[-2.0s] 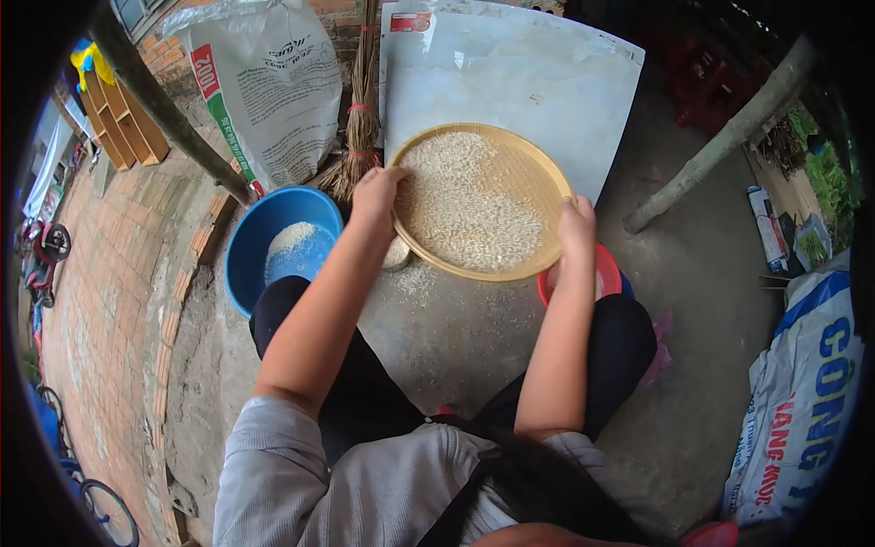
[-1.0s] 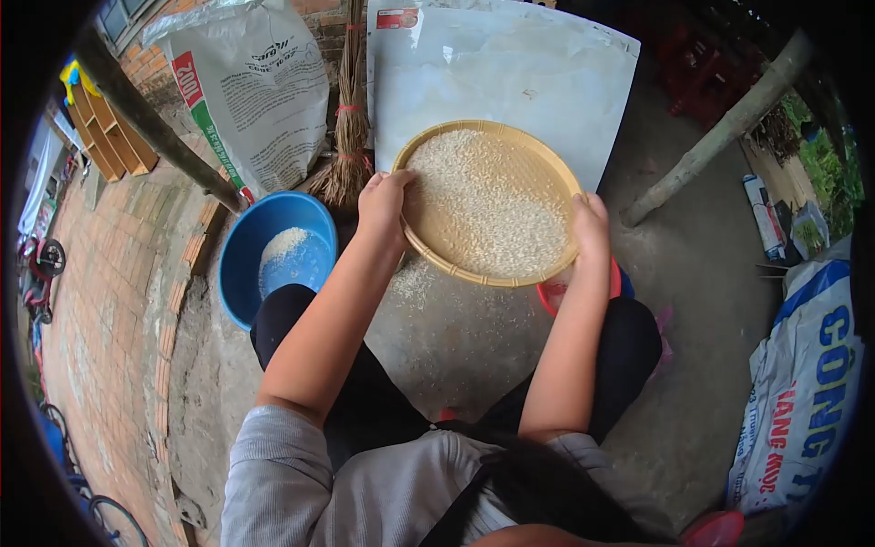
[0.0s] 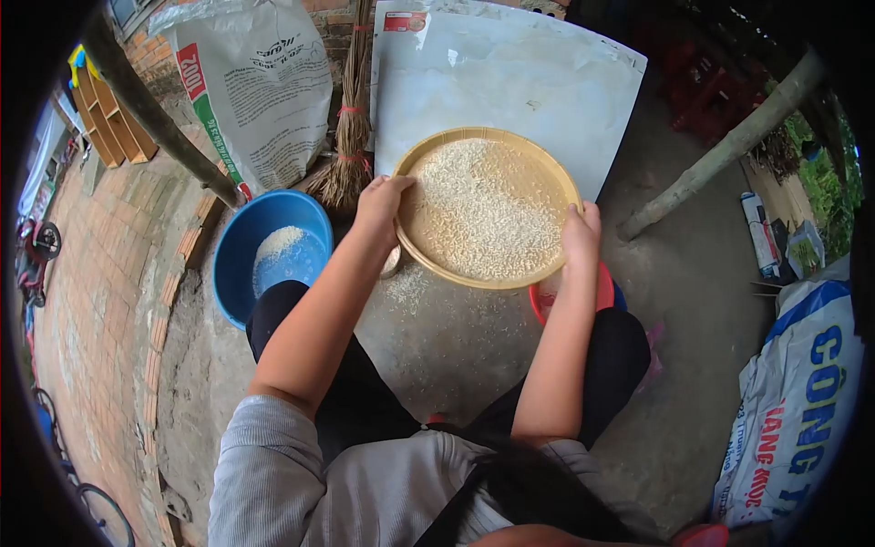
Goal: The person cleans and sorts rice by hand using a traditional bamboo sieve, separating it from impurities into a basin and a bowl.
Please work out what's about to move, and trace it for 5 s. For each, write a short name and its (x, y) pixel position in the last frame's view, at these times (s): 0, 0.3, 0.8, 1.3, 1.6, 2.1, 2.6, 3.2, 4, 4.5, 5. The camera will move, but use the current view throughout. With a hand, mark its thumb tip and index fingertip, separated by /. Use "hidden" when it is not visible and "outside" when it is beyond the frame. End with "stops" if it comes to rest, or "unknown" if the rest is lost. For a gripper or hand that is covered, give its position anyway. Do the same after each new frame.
round bamboo sieve with rice: (485, 208) (483, 205) (470, 201) (464, 202) (463, 207) (487, 217) (460, 211) (473, 208) (469, 205) (469, 222) (467, 313)
left hand: (409, 175)/(407, 179) (402, 171)/(402, 173) (399, 169)/(396, 170) (390, 169)/(389, 171) (390, 171)/(388, 176) (410, 175)/(410, 177) (390, 173)/(395, 179) (398, 175)/(403, 176) (394, 164)/(393, 165) (399, 195)/(394, 201) (419, 303)/(412, 302)
right hand: (572, 205)/(568, 202) (566, 201)/(560, 200) (557, 204)/(558, 202) (549, 207)/(547, 206) (552, 212)/(555, 209) (573, 218)/(567, 216) (550, 216)/(554, 214) (557, 213)/(557, 210) (556, 214)/(556, 207) (541, 229)/(547, 227) (512, 318)/(518, 316)

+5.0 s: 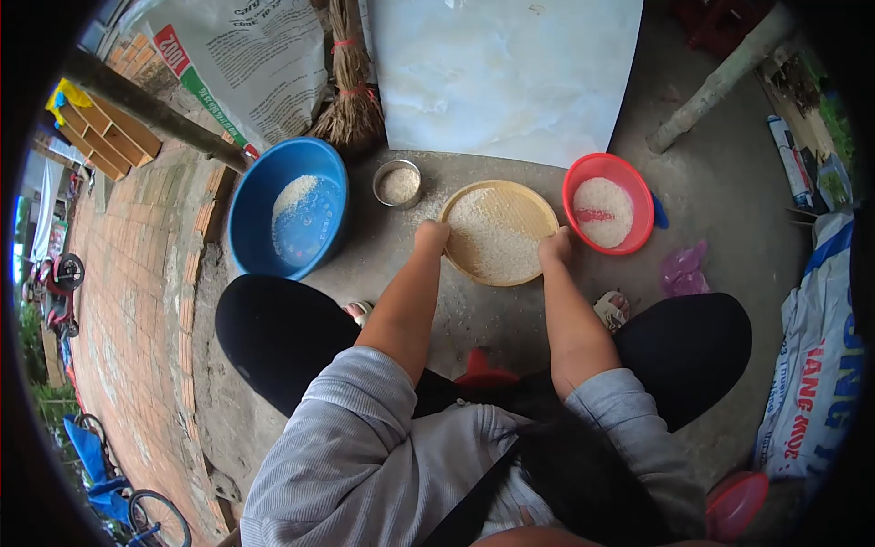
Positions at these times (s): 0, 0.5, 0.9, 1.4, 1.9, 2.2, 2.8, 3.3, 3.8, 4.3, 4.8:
left hand: (446, 228)/(439, 228) (462, 237)/(461, 223) (500, 273)/(504, 259) (510, 233)/(506, 229) (485, 268)/(488, 259) (513, 242)/(508, 227) (502, 230)/(502, 228) (493, 269)/(498, 261) (497, 252)/(504, 234) (518, 235)/(516, 227) (482, 264)/(483, 259)
right hand: (548, 235)/(554, 232) (543, 249)/(546, 246) (544, 249)/(545, 247) (533, 227)/(509, 231) (534, 241)/(524, 245) (530, 234)/(517, 236) (534, 243)/(524, 248) stops

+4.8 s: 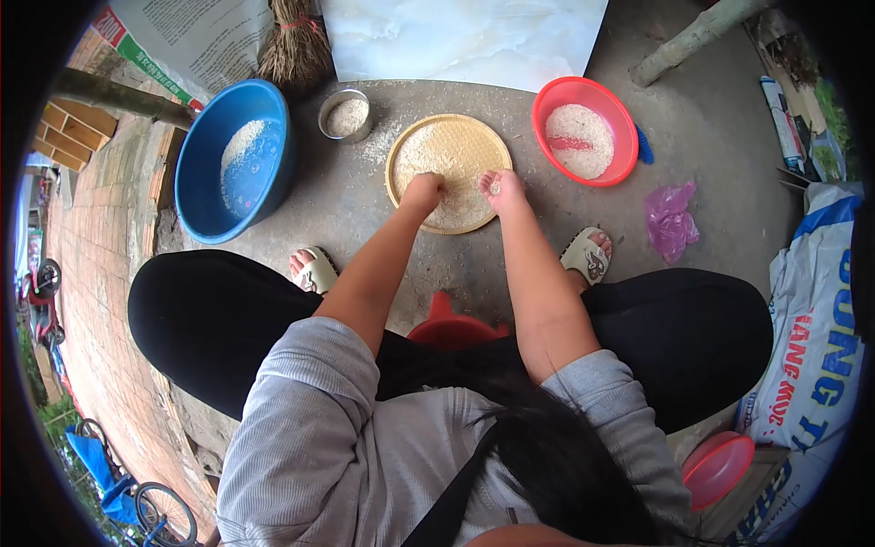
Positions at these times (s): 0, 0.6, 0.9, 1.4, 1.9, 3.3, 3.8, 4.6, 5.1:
left hand: (442, 196)/(443, 190) (439, 152)/(460, 159) (433, 159)/(446, 162) (335, 89)/(342, 91) (402, 160)/(404, 156) (455, 215)/(461, 202) (455, 169)/(450, 157) (459, 197)/(462, 177) (470, 179)/(475, 169)
right hand: (499, 171)/(488, 171) (472, 157)/(462, 161) (429, 163)/(434, 166) (466, 169)/(467, 164) (480, 176)/(479, 168) (496, 171)/(487, 169) (478, 169)/(463, 172) (489, 171)/(475, 171) (487, 176)/(474, 178)

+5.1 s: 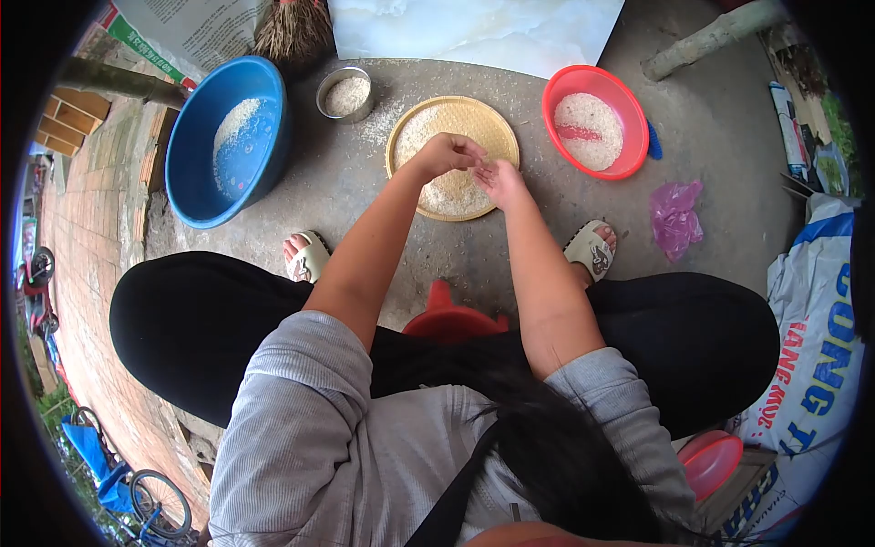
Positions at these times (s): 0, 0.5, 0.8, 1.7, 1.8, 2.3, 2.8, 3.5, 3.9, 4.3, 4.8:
left hand: (476, 166)/(481, 155) (481, 208)/(488, 202) (451, 170)/(450, 164) (461, 193)/(463, 187) (452, 164)/(452, 160) (468, 184)/(475, 171) (496, 164)/(497, 159) (475, 162)/(480, 153) (442, 161)/(446, 142) (460, 152)/(460, 138) (472, 163)/(479, 153)
right hand: (493, 162)/(479, 164) (521, 161)/(510, 166) (504, 157)/(493, 165) (505, 161)/(494, 161) (502, 159)/(491, 161) (510, 155)/(490, 154) (495, 152)/(483, 152) (494, 150)/(481, 158) (500, 157)/(487, 162) (494, 154)/(479, 155) (496, 159)/(485, 160)

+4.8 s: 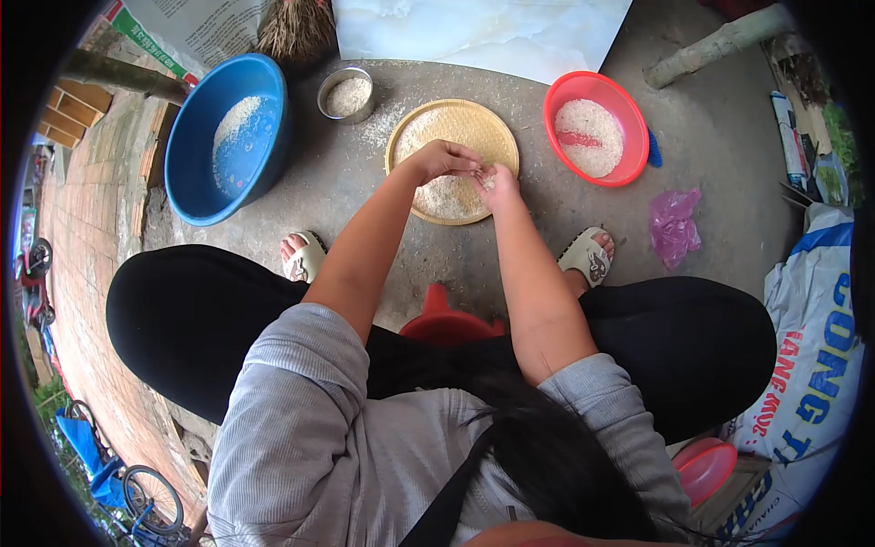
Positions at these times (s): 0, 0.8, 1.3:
left hand: (471, 167)/(479, 157) (476, 164)/(476, 151) (451, 161)/(450, 156)

